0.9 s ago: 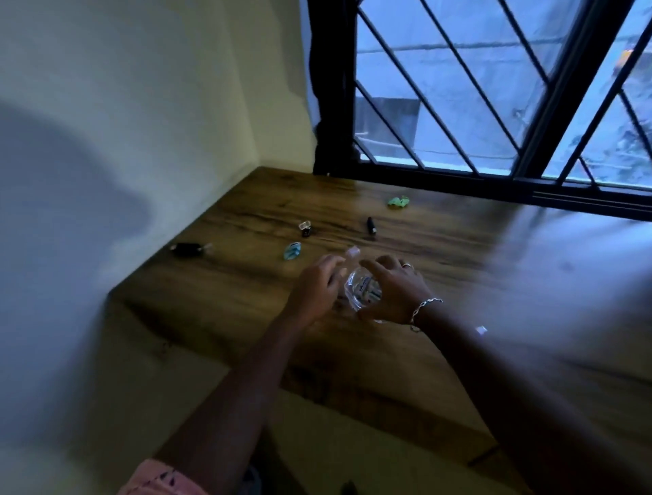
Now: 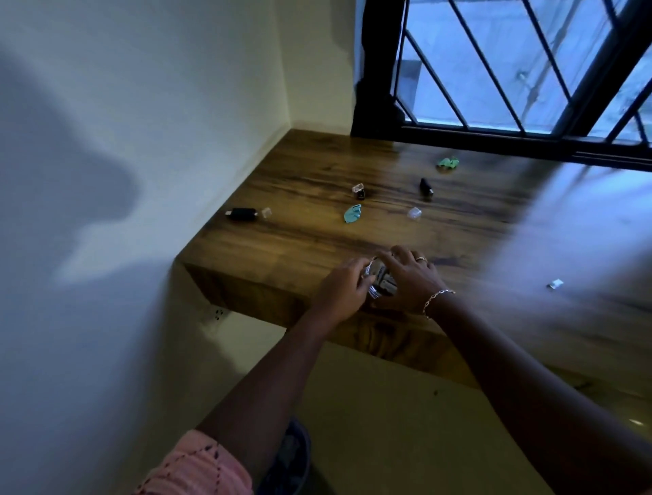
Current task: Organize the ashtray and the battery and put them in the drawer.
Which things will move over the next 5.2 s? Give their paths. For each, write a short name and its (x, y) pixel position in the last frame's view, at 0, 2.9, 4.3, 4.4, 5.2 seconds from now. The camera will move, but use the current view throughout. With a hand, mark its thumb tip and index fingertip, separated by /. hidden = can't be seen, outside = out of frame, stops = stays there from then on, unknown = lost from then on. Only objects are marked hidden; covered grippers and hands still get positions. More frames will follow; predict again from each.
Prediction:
glass ashtray with batteries: (380, 280) (390, 299) (377, 281) (377, 279) (310, 294)
wooden drawer: (377, 339) (349, 417) (333, 416) stops
left hand: (370, 273)/(367, 255) (194, 481)/(226, 490) (350, 273)/(343, 253) (356, 264)/(351, 252) (290, 250)/(298, 279)
right hand: (373, 299)/(378, 249) outside (371, 302)/(407, 264) (372, 303)/(409, 256) (297, 328)/(335, 255)

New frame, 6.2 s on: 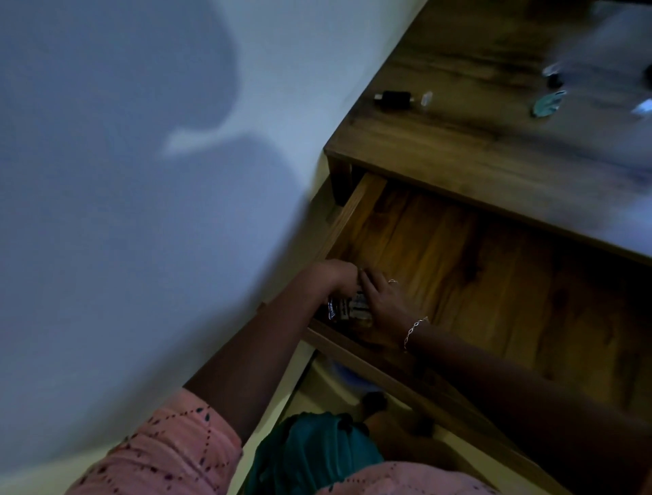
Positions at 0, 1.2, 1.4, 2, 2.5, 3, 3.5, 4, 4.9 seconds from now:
glass ashtray with batteries: (349, 305) (359, 337) (359, 337) (359, 337) (359, 337) hidden hidden hidden hidden
wooden drawer: (484, 327) (520, 379) (518, 376) (526, 331) (533, 279) (523, 255) (525, 252) (525, 252) hidden
black USB adapter: (648, 77) (648, 77) (648, 77) (648, 77) (648, 77) (648, 77) (648, 77) (648, 77) outside
left hand: (349, 288)/(344, 288) (499, 400)/(497, 358) (508, 474)/(479, 373) (478, 368)/(490, 308) (504, 274)/(527, 192) (497, 259)/(512, 210) (530, 239)/(554, 182) (611, 177)/(573, 137) (571, 69)/(544, 70)
right hand: (366, 364)/(369, 298) (484, 413)/(539, 360) (481, 453)/(523, 401) (498, 412)/(548, 342) (546, 301)/(635, 218) (551, 290)/(602, 238) (542, 275)/(604, 233) (602, 172)/(632, 157) outside

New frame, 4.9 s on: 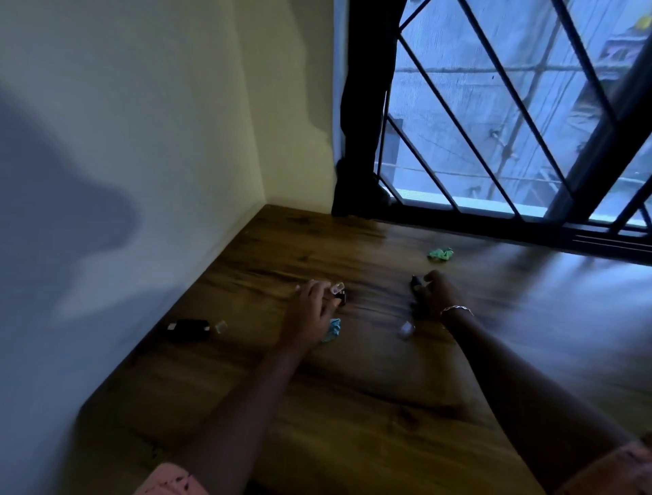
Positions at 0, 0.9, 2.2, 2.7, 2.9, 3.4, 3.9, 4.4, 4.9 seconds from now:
black USB adapter: (419, 287) (449, 318) (446, 355) (410, 346) (410, 348) (400, 352) (403, 362) (375, 354) (309, 309)
small clear plastic cap: (606, 457) (606, 457) (534, 392) (434, 327) (423, 332) (411, 339) (412, 350) (381, 336) (308, 291)
left hand: (339, 301)/(327, 293) (447, 317)/(444, 310) (445, 349)/(447, 339) (406, 343)/(412, 329) (406, 348)/(408, 332) (399, 351)/(400, 335) (398, 357)/(403, 337) (376, 350)/(372, 315) (300, 305)/(294, 277)
right hand: (415, 286)/(425, 282) (449, 336)/(451, 324) (524, 392)/(523, 380) (432, 327)/(431, 322) (425, 330)/(422, 322) (408, 338)/(414, 333) (409, 352)/(411, 346) (381, 336)/(385, 324) (331, 291)/(329, 289)

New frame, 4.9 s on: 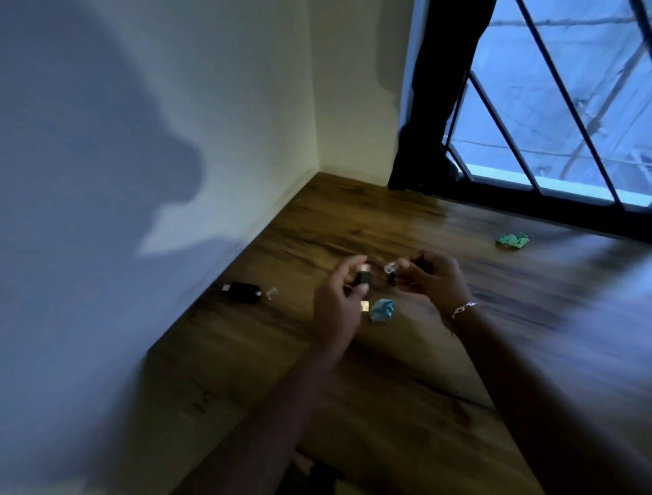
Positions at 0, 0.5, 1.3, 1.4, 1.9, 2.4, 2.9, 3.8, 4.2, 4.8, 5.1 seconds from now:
black USB adapter: (364, 286) (250, 257) (313, 275) (318, 278) (345, 289) (356, 290) (363, 286) (376, 288) (373, 289) stops
small clear plastic cap: (365, 267) (233, 254) hidden hidden hidden hidden hidden hidden hidden hidden hidden
clear plastic cap: (272, 294) (295, 288) (338, 278) (344, 280) (369, 294) (379, 297) (391, 292) (393, 289) (390, 289) (386, 290) (385, 295)
left hand: (355, 281)/(351, 251) (256, 258)/(243, 242) (312, 271)/(302, 259) (320, 274)/(310, 261) (344, 285)/(333, 263) (352, 285)/(344, 264) (358, 281)/(350, 262) (368, 283)/(370, 274) (365, 285)/(364, 274) (363, 282)/(358, 267) (363, 283)/(358, 268)
right hand: (389, 269)/(387, 267) (260, 315)/(262, 301) (338, 282)/(340, 273) (345, 285)/(347, 276) (373, 298)/(376, 289) (386, 301)/(387, 292) (402, 295)/(400, 284) (403, 295)/(397, 284) (402, 294)/(396, 284) (392, 299)/(393, 284) (387, 299)/(384, 285)

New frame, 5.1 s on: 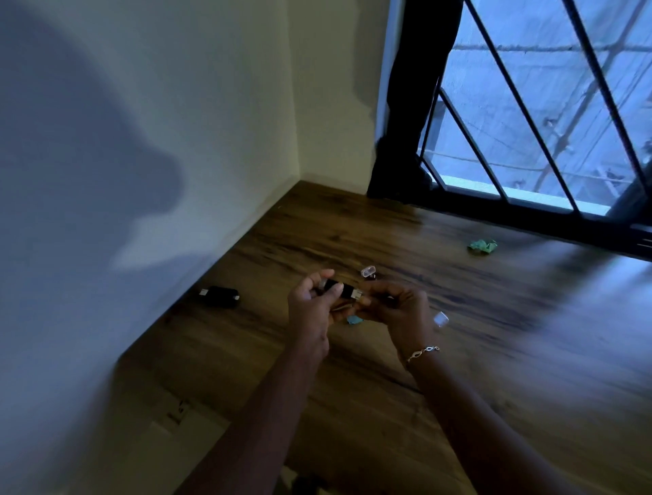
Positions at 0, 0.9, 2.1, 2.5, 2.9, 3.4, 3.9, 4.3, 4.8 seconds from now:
black USB adapter: (342, 290) (350, 358) (355, 362) stops
black USB adapter: (220, 297) (220, 297) (279, 277) (363, 272) (374, 272) (371, 268) (363, 262) (334, 270) (341, 273)
clear plastic cap: (358, 295) (362, 370) (371, 372) stops
clear plastic cap: (441, 319) hidden (411, 297) (390, 297) (396, 291) (390, 285) (382, 275) (336, 287) hidden
left hand: (339, 285)/(334, 271) (352, 350)/(352, 340) (281, 263)/(287, 255) (348, 261)/(360, 252) (364, 266)/(371, 250) (362, 262)/(377, 250) (351, 249)/(361, 245) (336, 267)/(343, 262) (341, 288)/(347, 265)
right hand: (362, 300)/(358, 286) (402, 325)/(401, 315) (400, 310)/(403, 286) (375, 310)/(384, 287) (382, 304)/(389, 280) (374, 298)/(390, 276) (365, 289)/(388, 258) (385, 262)/(378, 254) (365, 260)/(367, 261)

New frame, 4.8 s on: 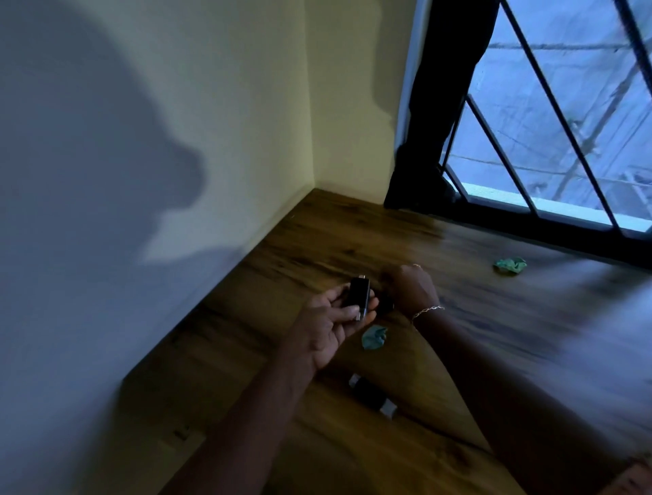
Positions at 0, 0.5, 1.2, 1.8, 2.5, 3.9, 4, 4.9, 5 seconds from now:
black USB adapter: (358, 298) (377, 310) (402, 325) (408, 331) (409, 336) (409, 343) (409, 343) (411, 363) (411, 373)
small clear plastic cap: (391, 289) (397, 286) (416, 302) (432, 318) (433, 328) (433, 332) (433, 333) (432, 356) (432, 371)
left hand: (357, 313)/(363, 287) (368, 317)/(376, 301) (384, 328)/(393, 315) (385, 331)/(399, 320) (387, 336)/(400, 323) (386, 339)/(403, 328) (387, 339)/(404, 327) (392, 353)/(407, 350) (393, 357)/(406, 354)
right hand: (382, 278)/(384, 280) (403, 286)/(394, 278) (415, 309)/(407, 293) (446, 331)/(425, 307) (439, 338)/(427, 312) (442, 348)/(427, 320) (447, 348)/(427, 320) (430, 372)/(424, 350) (429, 384)/(423, 361)

